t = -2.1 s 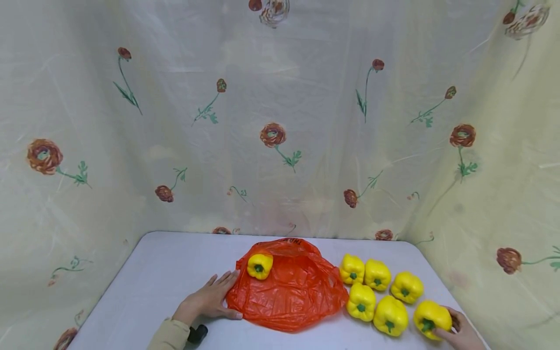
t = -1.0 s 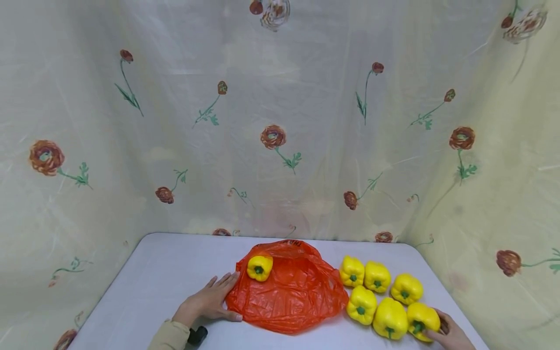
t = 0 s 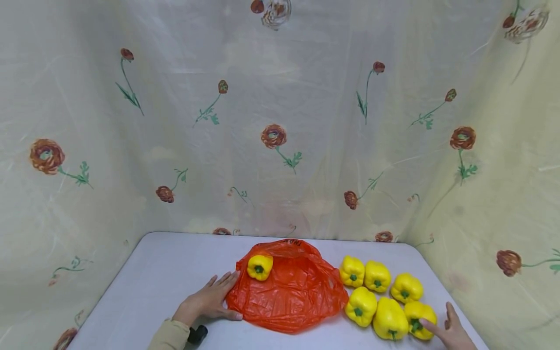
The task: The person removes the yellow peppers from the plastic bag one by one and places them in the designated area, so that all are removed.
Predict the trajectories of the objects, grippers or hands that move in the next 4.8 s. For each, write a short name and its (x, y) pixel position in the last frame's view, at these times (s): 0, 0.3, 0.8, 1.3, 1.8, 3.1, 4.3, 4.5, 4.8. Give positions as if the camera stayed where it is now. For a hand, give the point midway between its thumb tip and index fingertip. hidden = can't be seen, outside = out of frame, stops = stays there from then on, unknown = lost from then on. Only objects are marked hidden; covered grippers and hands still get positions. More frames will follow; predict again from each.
right hand: (432, 304) (431, 300) (421, 281) (395, 268) (358, 261) (289, 258) (271, 253) stops

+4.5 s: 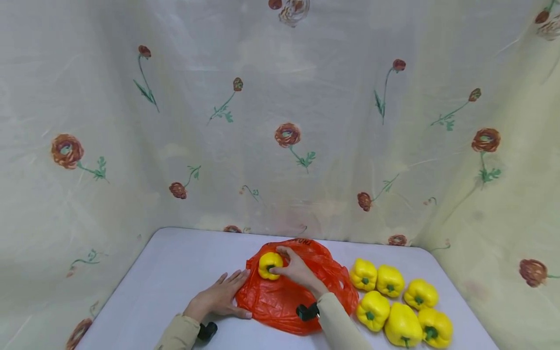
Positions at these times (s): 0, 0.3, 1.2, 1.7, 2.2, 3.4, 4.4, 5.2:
yellow bell pepper: (270, 265) (271, 268) (269, 276) (270, 278) (270, 278) (280, 283) (304, 296) (348, 294)
right hand: (280, 253) (279, 256) (275, 263) (276, 266) (277, 267) (286, 270) (307, 282) (350, 279)

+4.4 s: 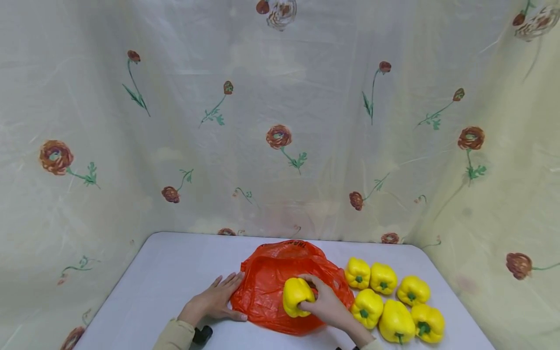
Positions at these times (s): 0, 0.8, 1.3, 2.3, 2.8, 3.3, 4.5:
yellow bell pepper: (298, 297) (342, 293) (381, 289) (444, 292) (448, 298) (448, 308) (446, 309)
right hand: (301, 282) (343, 278) (380, 273) (446, 276) (450, 283) (449, 293) (450, 295)

